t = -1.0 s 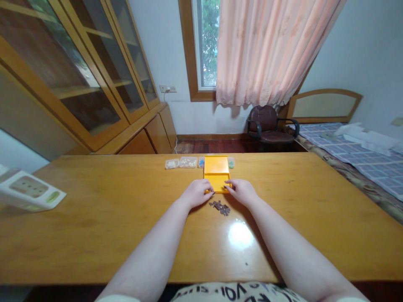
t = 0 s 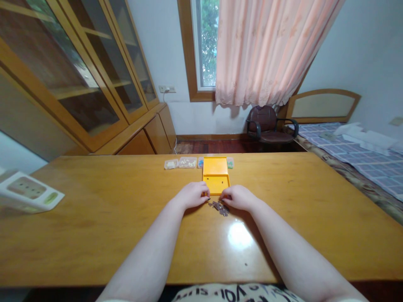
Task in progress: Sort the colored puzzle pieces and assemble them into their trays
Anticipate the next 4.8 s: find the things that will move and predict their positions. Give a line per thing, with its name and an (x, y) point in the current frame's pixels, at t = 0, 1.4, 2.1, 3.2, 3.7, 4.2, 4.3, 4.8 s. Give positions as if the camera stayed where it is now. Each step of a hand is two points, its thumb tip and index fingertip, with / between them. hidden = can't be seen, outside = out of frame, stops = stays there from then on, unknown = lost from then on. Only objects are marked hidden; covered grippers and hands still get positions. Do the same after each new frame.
left hand: (208, 197)/(208, 197) (209, 202)/(209, 200) (207, 202)/(209, 203) (210, 206)/(211, 205) stops
right hand: (225, 200)/(221, 200) (223, 199)/(223, 201) (222, 202)/(216, 203) (221, 204)/(220, 206) (224, 190)/(223, 189) (226, 193)/(229, 193) (226, 195)/(229, 194) (229, 201)/(229, 202)

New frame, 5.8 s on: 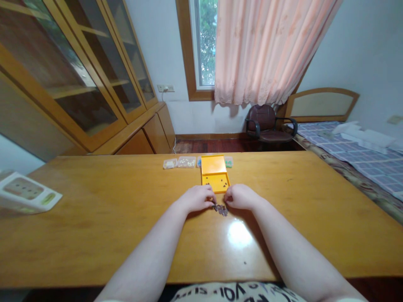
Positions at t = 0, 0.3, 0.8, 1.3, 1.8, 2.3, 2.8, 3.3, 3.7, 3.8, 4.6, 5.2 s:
small dark puzzle piece: hidden hidden hidden (212, 205) (212, 205) (212, 205) (212, 205) (212, 205) (212, 205) (212, 205) (211, 203) (217, 193)
left hand: (213, 205)/(215, 203) (213, 206)/(215, 205) (211, 200)/(212, 200) (211, 193)/(212, 194) (206, 192)/(207, 192) (199, 206)/(199, 202) (199, 202)/(202, 203) (206, 192)/(208, 191) (207, 204)/(210, 204) (206, 204)/(209, 205) (206, 187)/(209, 184) (207, 205)/(207, 207)
right hand: (229, 202)/(226, 203) (229, 200)/(226, 203) (228, 199)/(225, 200) (225, 193)/(224, 194) (231, 203)/(226, 203) (231, 201)/(229, 204) (227, 193)/(226, 195) (219, 202)/(211, 200) (220, 200)/(218, 202) (221, 200)/(221, 203) (214, 204)/(210, 205) (218, 195)/(218, 196)

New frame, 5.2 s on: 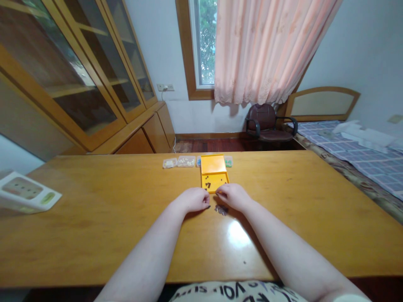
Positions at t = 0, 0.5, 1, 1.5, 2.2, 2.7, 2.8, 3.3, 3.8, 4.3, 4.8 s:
small dark puzzle piece: (208, 205) (211, 193) hidden hidden hidden hidden hidden hidden hidden hidden hidden
left hand: (206, 205)/(206, 207) (209, 193)/(209, 194) (214, 207)/(217, 207) (212, 206)/(215, 207) (208, 189)/(210, 185) (216, 203)/(218, 203) (216, 202)/(217, 203) (215, 201)/(216, 201) (215, 202)/(214, 202) (211, 191)/(212, 190) (217, 204)/(221, 205)
right hand: (218, 195)/(217, 195) (226, 199)/(221, 200) (229, 205)/(220, 206) (228, 204)/(221, 206) (225, 199)/(221, 201) (225, 193)/(221, 191) (227, 200)/(224, 202) (231, 210)/(226, 210) (229, 204)/(226, 203) (226, 199)/(223, 200) (225, 186)/(224, 187)

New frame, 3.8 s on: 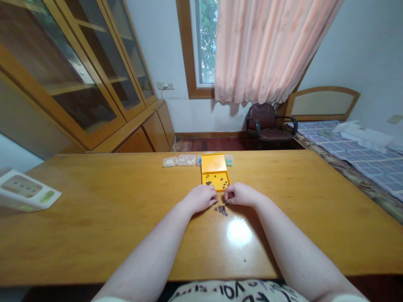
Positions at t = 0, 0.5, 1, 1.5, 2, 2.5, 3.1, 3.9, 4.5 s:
left hand: (216, 201)/(214, 201) (211, 190)/(212, 189) (217, 203)/(222, 204) (218, 205)/(218, 206) (214, 196)/(215, 197) (215, 200)/(215, 199) (208, 194)/(208, 196) (207, 194)/(207, 197) (207, 184)/(208, 182)
right hand: (229, 203)/(226, 202) (227, 198)/(223, 199) (225, 185)/(224, 186) (227, 213)/(228, 208) (223, 195)/(226, 196) (227, 200)/(223, 199) (225, 200)/(223, 202) (226, 208)/(222, 208) (227, 203)/(226, 206)

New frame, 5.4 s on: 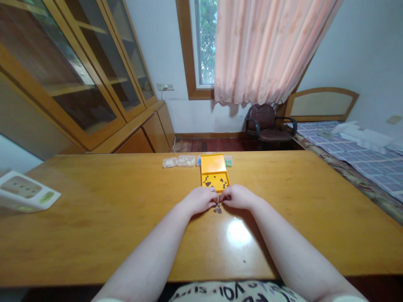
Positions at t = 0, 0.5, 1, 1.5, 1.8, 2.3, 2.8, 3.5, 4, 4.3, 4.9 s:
left hand: (216, 204)/(218, 203) (214, 203)/(215, 203) (215, 197)/(214, 198) (212, 201)/(213, 202) (211, 201)/(212, 201) (212, 199)/(213, 198) (212, 213)/(215, 208) (212, 205)/(213, 206) (210, 187)/(211, 185) (215, 201)/(215, 200) (214, 204)/(213, 204)
right hand: (225, 203)/(219, 203) (231, 200)/(232, 199) (232, 200)/(230, 200) (230, 197)/(229, 199) (228, 184)/(226, 183) (223, 204)/(216, 205) (223, 201)/(219, 202) (222, 212)/(220, 209) (222, 203)/(220, 203) stops

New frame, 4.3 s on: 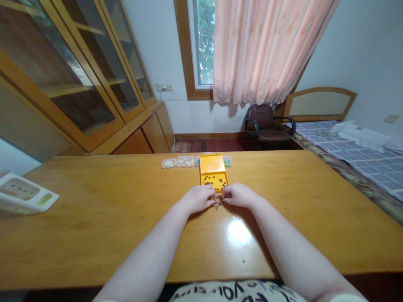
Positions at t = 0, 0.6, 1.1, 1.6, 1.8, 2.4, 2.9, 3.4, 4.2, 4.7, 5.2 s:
left hand: (215, 201)/(215, 200) (214, 203)/(213, 204) (214, 198)/(212, 200) (207, 188)/(208, 187) (206, 188)/(208, 186) (201, 195)/(197, 194) (201, 195)/(198, 197) (210, 190)/(212, 186) (214, 198)/(214, 199) stops
right hand: (225, 201)/(223, 201) (224, 203)/(221, 203) (224, 203)/(221, 202) (219, 199)/(219, 202) (219, 199)/(220, 201) (225, 191)/(226, 192) (225, 200)/(224, 198) (225, 196)/(226, 198) (224, 196)/(225, 199) (228, 194)/(228, 194) (228, 195)/(228, 197)

